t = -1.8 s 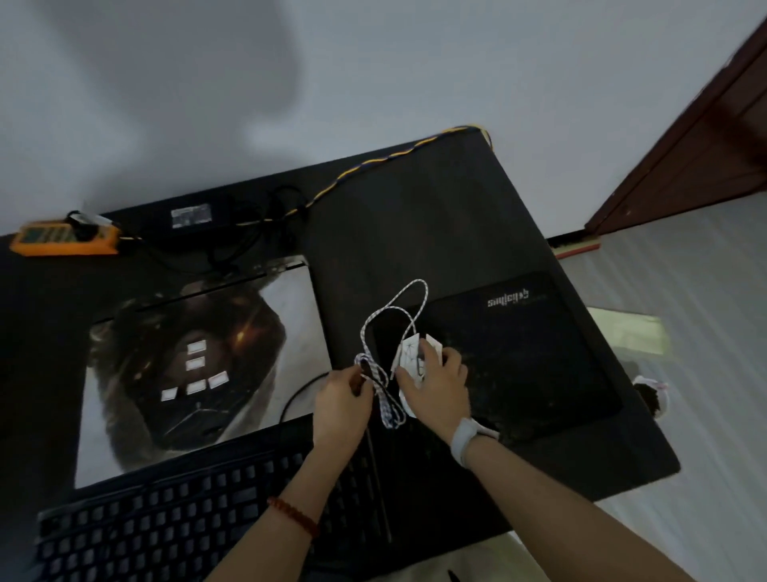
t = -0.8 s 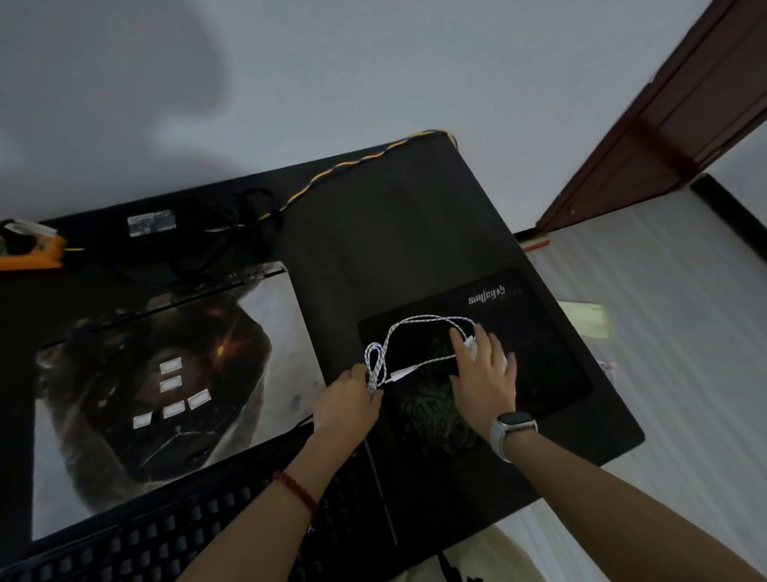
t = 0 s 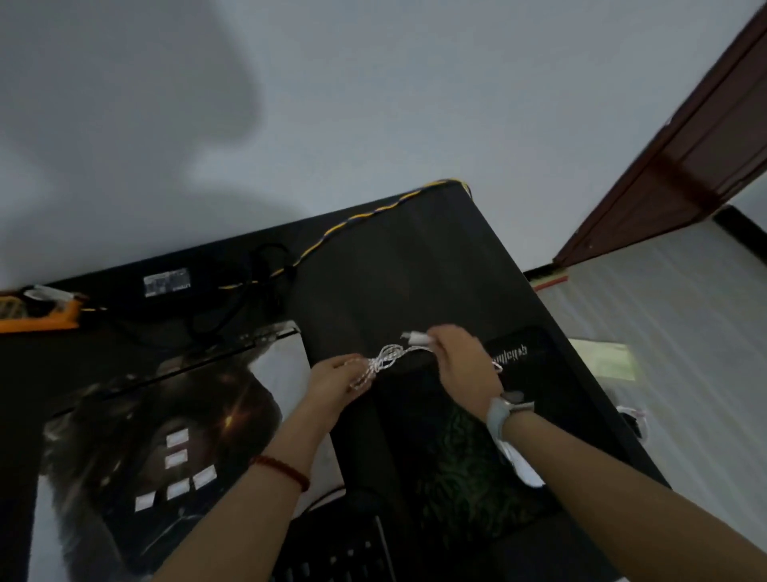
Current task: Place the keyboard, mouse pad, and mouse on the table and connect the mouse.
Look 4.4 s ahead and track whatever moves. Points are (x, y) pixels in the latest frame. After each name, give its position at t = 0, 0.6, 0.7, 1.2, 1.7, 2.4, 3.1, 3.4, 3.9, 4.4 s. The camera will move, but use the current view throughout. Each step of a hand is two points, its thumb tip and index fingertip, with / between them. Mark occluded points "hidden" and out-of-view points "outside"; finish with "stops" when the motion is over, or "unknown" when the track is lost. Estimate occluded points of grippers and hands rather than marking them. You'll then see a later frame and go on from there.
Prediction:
white braided mouse cable with USB plug: (391, 355) (398, 325) (394, 328) (396, 329) (395, 329) (393, 329) (390, 327) stops
left hand: (367, 359)/(368, 356) (299, 385)/(288, 357) stops
right hand: (435, 336)/(431, 328) (347, 376)/(341, 364) (342, 388)/(339, 380) (342, 393)/(339, 387) (336, 383)/(333, 378) (348, 376)/(339, 371) (336, 393)/(333, 384) (338, 388)/(329, 380) (335, 388)/(328, 380) (329, 391)/(323, 382)

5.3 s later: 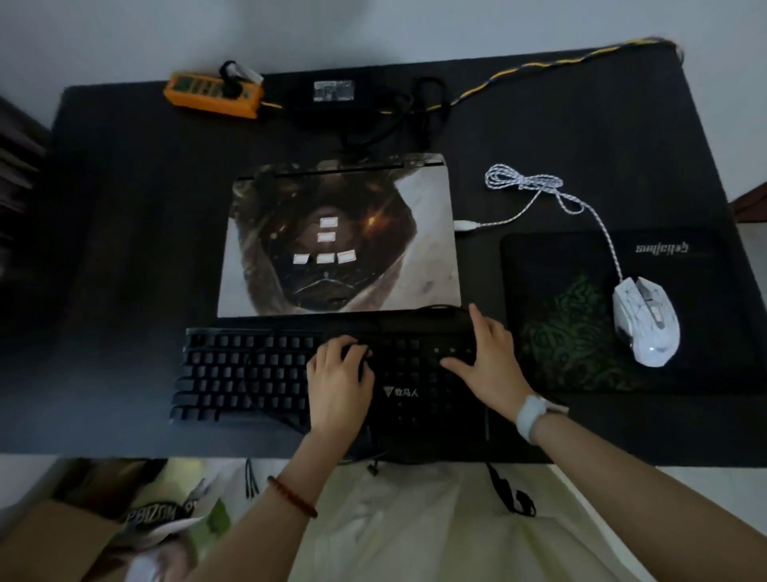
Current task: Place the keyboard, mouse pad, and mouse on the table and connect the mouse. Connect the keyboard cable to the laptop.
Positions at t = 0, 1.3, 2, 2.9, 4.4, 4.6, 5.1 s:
black keyboard USB cable: (360, 360) (125, 366) (38, 323) (80, 257) (113, 233) (105, 240) (109, 282)
left hand: (365, 370)/(365, 356) (95, 419)/(125, 416) outside/(8, 352) (17, 266)/(39, 259) (68, 220)/(61, 213) (58, 209)/(72, 194) (114, 303)/(135, 240)
right hand: (440, 356)/(472, 302) (161, 334)/(159, 342) (102, 347)/(128, 359) (127, 359)/(133, 323) (141, 219)/(151, 227) (131, 177)/(158, 191) (197, 199)/(200, 206)

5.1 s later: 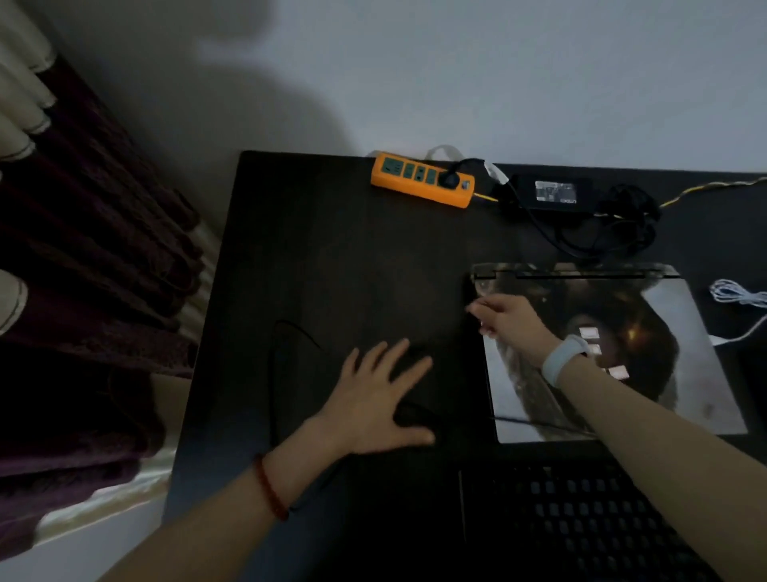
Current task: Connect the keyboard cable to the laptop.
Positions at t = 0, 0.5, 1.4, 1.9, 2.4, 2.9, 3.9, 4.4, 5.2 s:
black keyboard USB cable: (354, 390) (389, 437) (361, 405) (355, 398) (357, 393) (356, 391) (348, 381) (352, 402) (354, 401)
left hand: (430, 437)/(429, 355) (399, 443)/(429, 414) (468, 369)/(458, 353) (457, 375)/(456, 362) (447, 368)/(458, 352) (446, 375)/(462, 356) (457, 361)/(463, 346) (461, 355)/(461, 343) (467, 363)/(466, 350)
right hand: (471, 306)/(465, 310) (500, 453)/(507, 455) (510, 364)/(499, 361) (513, 376)/(507, 351) (501, 369)/(501, 337) stops

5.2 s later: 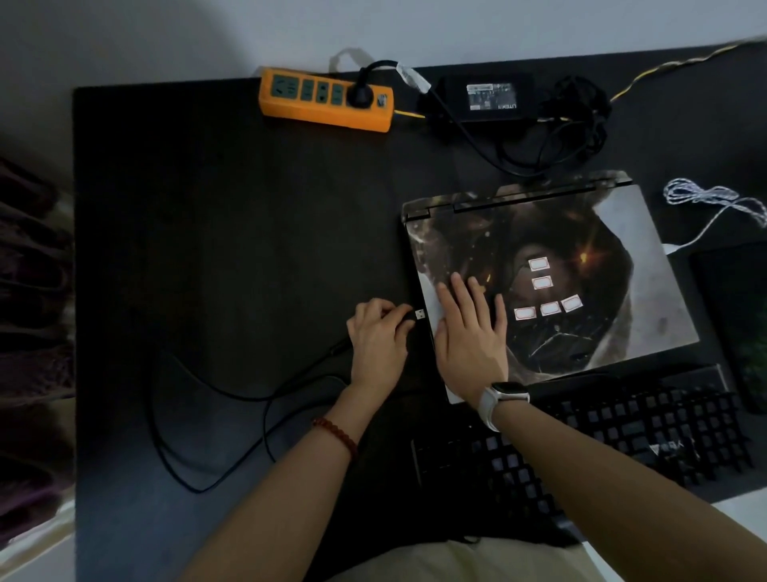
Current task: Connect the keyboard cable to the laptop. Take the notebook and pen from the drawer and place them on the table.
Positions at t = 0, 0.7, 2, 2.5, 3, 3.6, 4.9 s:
black keyboard USB cable: (273, 394) (282, 394) (286, 389) (306, 408) (268, 340) (289, 346) hidden
left hand: (407, 318)/(405, 303) (408, 322)/(408, 309) (411, 322)/(412, 310) (361, 410)/(335, 326) (266, 329)/(270, 285) (421, 364)/(408, 321) outside
right hand: (442, 321)/(442, 288) (442, 323)/(442, 288) (444, 323)/(442, 290) (440, 325)/(440, 290) (324, 374)/(304, 328) (526, 396)/(505, 376) outside

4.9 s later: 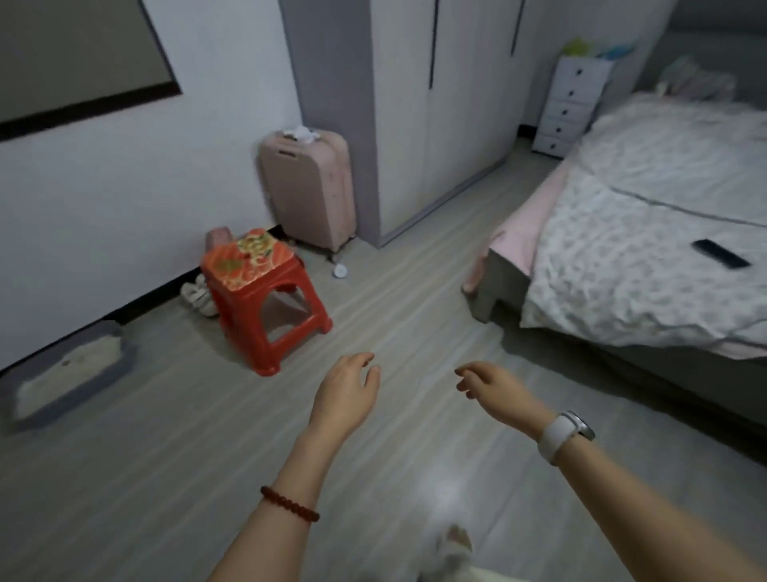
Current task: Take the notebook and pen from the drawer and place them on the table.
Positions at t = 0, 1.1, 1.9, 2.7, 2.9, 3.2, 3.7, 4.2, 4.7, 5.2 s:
black pen: hidden hidden hidden hidden hidden hidden (595, 23) (595, 23) (589, 41) (593, 33)
left hand: (379, 361)/(375, 349) (460, 85)/(459, 84) (517, 45)/(516, 46) (579, 33)/(578, 34) (575, 40)/(574, 41) (572, 54)/(572, 54) (574, 64)/(575, 65) (570, 67)/(568, 70) (570, 78)/(565, 75) (571, 71)/(565, 72)
right hand: (467, 365)/(457, 366) (490, 89)/(491, 88) (533, 49)/(537, 50) (597, 42)/(598, 45) (594, 49)/(591, 55) (581, 69)/(583, 65) (577, 75)/(573, 79) (588, 68)/(586, 71) (578, 81)/(580, 85) (584, 74)/(582, 76)

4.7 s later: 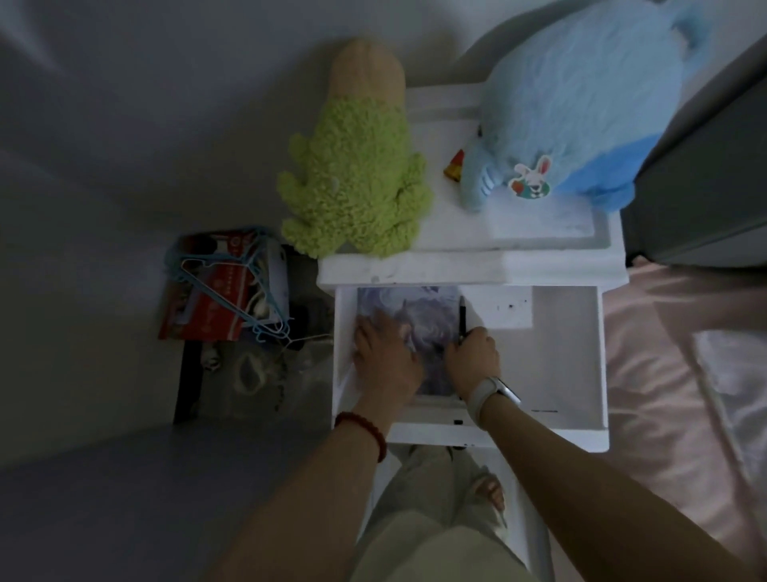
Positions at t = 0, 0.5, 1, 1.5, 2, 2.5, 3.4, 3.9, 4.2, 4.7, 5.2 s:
white top drawer with black knob: (470, 364) (470, 364) (470, 364) (470, 364) (471, 370) (470, 318) (528, 411) hidden hidden hidden hidden
purple illustrated notebook: (407, 336) (423, 343) (514, 462) (514, 515) (264, 423) (242, 329) outside hidden hidden hidden hidden
black pen: (463, 334) (489, 343) outside hidden outside (114, 560) hidden hidden hidden hidden hidden
left hand: (414, 345)/(372, 308) (403, 334)/(368, 314) (453, 390)/(443, 406) (466, 423)/(465, 414) (293, 403)/(280, 420) (283, 349)/(273, 362) outside/(739, 455) unknown
right hand: (455, 342)/(469, 340) (472, 335)/(467, 335) (568, 404)/(557, 374) (507, 481)/(493, 468) (456, 451)/(448, 401) (479, 358)/(460, 295) outside unknown

